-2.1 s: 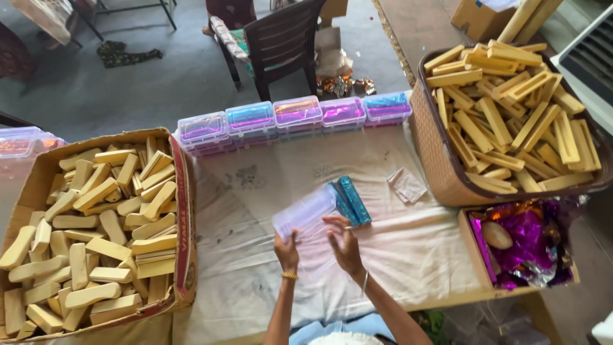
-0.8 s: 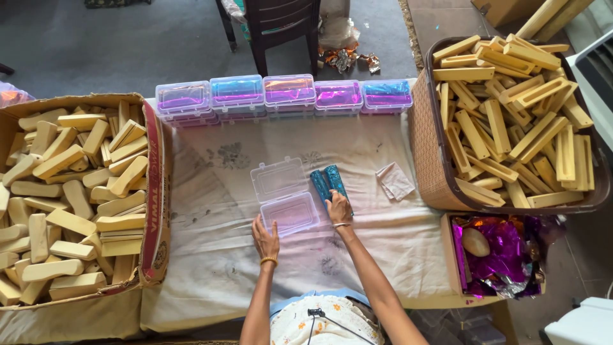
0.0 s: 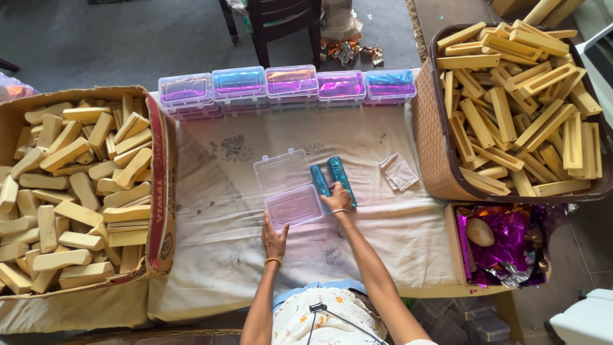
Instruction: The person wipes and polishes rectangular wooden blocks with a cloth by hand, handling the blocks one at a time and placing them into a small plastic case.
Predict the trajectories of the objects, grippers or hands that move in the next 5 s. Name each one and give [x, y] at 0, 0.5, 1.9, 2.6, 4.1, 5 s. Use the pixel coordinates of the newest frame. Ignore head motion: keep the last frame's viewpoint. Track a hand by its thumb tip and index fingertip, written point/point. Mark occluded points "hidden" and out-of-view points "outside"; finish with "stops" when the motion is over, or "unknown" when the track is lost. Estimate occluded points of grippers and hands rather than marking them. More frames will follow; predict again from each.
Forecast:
clear plastic hinged case: [290, 193] [305, 191] stops
teal foil-wrapped block: [321, 182] [307, 208] [304, 199] [305, 199] [307, 193] [307, 193]
left hand: [289, 223]/[264, 210] [299, 220]/[277, 202] [304, 223]/[282, 203] [297, 226]/[295, 193] [302, 224]/[276, 209] [297, 228]/[275, 219]
right hand: [323, 195]/[333, 185] [320, 215]/[319, 203] [318, 202]/[312, 192] [322, 203]/[319, 193] [354, 177]/[365, 172] [332, 188]/[348, 179]

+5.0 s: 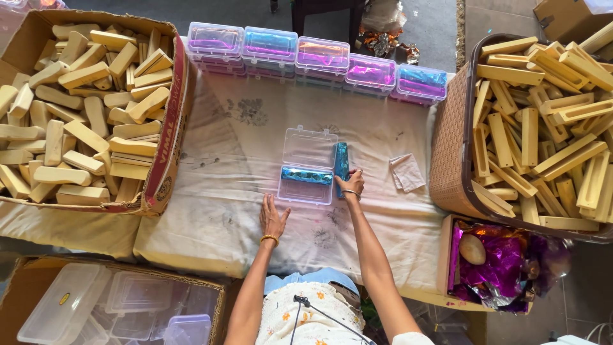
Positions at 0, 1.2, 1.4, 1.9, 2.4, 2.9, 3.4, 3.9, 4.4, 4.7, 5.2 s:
teal foil-wrapped block: [341, 168] [305, 185] [307, 185] [308, 184] [311, 184] [311, 185] [309, 189] stops
left hand: [290, 207]/[271, 193] [290, 194]/[283, 186] [291, 193]/[279, 181] [295, 193]/[291, 177] [290, 191]/[287, 181] [288, 191]/[287, 179] [286, 191]/[284, 180] [283, 182]/[285, 180] [287, 196]/[288, 180] [285, 193]/[283, 183] [285, 193]/[287, 185]
right hand: [334, 176]/[353, 171] [319, 186]/[314, 174] [319, 190]/[315, 177] [318, 188]/[314, 178] [327, 194]/[326, 177] [325, 193]/[326, 180] [321, 199]/[325, 185] [319, 199]/[325, 181] [328, 169]/[336, 163] [343, 154]/[350, 153] [337, 161]/[348, 154]

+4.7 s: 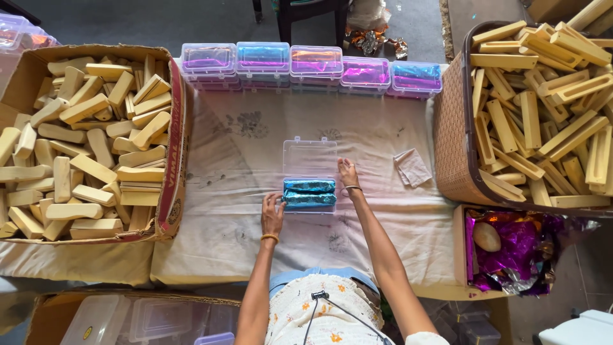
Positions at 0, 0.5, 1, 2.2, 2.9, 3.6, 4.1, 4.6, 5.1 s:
clear plastic hinged case: [309, 178] [309, 181] [307, 193] [306, 192] [322, 201] [388, 95] [372, 78] [365, 77] [357, 67]
teal foil-wrapped block: [309, 186] [309, 186] [309, 186] [306, 186] [323, 194] [391, 88] [374, 72] [366, 72] [366, 68]
teal foil-wrapped block: [310, 200] [310, 200] [310, 200] [306, 197] [321, 206] [384, 102] [369, 85] [364, 84] [366, 78]
left hand: [285, 203]/[282, 194] [284, 203]/[286, 195] [284, 202]/[288, 193] [291, 202]/[280, 194] [302, 212]/[295, 200] [305, 227]/[296, 208] [307, 226]/[298, 207] [306, 230]/[298, 211] [308, 231]/[299, 212]
right hand: [338, 158]/[345, 155] [333, 165]/[344, 157] [351, 168]/[339, 168] [329, 200]/[333, 192] [345, 210]/[337, 211] [400, 109]/[402, 112] [379, 90]/[392, 89] [375, 91]/[393, 81] [354, 155]/[371, 138]

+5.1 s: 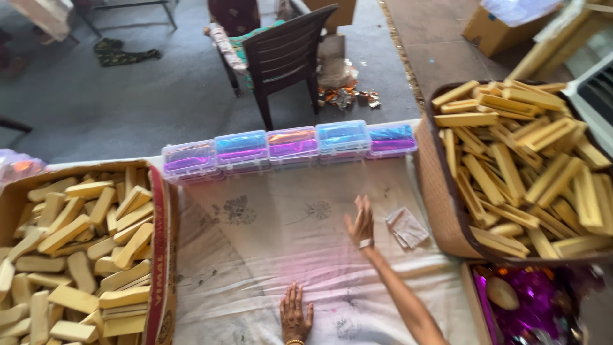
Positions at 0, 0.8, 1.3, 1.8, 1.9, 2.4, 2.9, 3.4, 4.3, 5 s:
slotted wooden block: hidden hidden hidden hidden hidden hidden [607, 241] [304, 296] [274, 284] [264, 285]
slotted wooden block: hidden hidden hidden hidden hidden hidden outside [303, 317] [299, 240] [299, 240]
small white cloth: [407, 228] [407, 228] [407, 228] [407, 228] [407, 228] [407, 228] [407, 228] [407, 228] [407, 228] [366, 220]
left hand: [311, 303]/[299, 284] outside unknown
right hand: [345, 214]/[359, 197] [505, 216]/[527, 210] [529, 198]/[570, 193] [547, 203]/[567, 190] [545, 206]/[567, 198] [561, 212]/[585, 211] [581, 226]/[597, 227] [311, 302]/[320, 288] [346, 281]/[352, 269] [363, 237]/[371, 225]

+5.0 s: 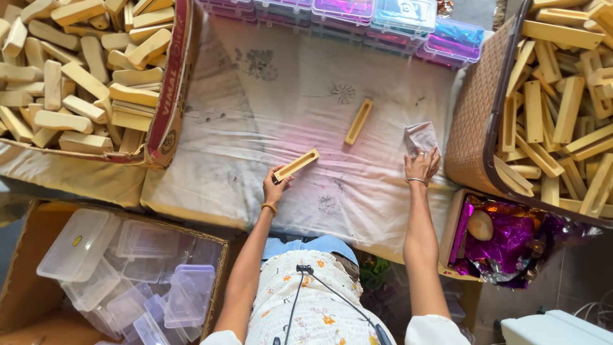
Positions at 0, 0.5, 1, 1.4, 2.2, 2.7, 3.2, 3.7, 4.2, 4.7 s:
slotted wooden block: [296, 166] [296, 164] [298, 161] [305, 160] [311, 165] [311, 165] [311, 165] [311, 165] [311, 165] [316, 165]
small white cloth: [420, 140] [399, 147] [350, 166] [349, 166] [331, 172] [329, 175] [334, 187] [330, 170] [330, 182] [356, 185]
left hand: [290, 175]/[284, 165] [290, 174]/[284, 163] [289, 174]/[280, 161] [298, 171]/[291, 157] [324, 186]/[322, 164] [324, 185]/[316, 183] [324, 185]/[324, 180] [319, 180]/[307, 150] [320, 182]/[320, 175] [305, 176]/[300, 165]
right hand: [404, 156]/[418, 147] [378, 160]/[382, 156] [362, 164]/[382, 155] [350, 165]/[362, 164] [336, 176]/[336, 171] [339, 174]/[344, 169] [357, 163]/[345, 156] [335, 181]/[346, 157] [336, 188]/[341, 182] [364, 178]/[367, 174]

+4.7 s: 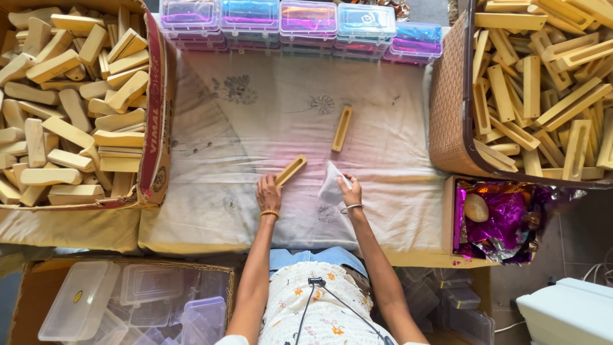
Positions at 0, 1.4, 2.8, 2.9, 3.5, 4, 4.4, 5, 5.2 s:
slotted wooden block: [289, 172] [317, 173] [302, 168] [304, 169] [307, 168] [304, 171] [305, 173] [306, 174] [308, 177]
small white cloth: [332, 184] [310, 173] [315, 172] [310, 167] [314, 166] [313, 168] [312, 166] [317, 171] [314, 171]
left hand: [283, 185]/[275, 175] [302, 172]/[299, 163] [287, 156]/[290, 148] [300, 160]/[302, 153] [298, 159]/[297, 152] [295, 164]/[294, 156] [295, 164]/[295, 157] [295, 166]/[293, 158] [310, 173]/[309, 166]
right hand: [339, 176]/[341, 172] [310, 176]/[311, 171] [317, 174]/[318, 163] [314, 173]/[316, 161] [318, 173]/[318, 161] [317, 176]/[317, 165] [317, 176]/[316, 164] [321, 179]/[320, 167] [316, 180]/[318, 167]

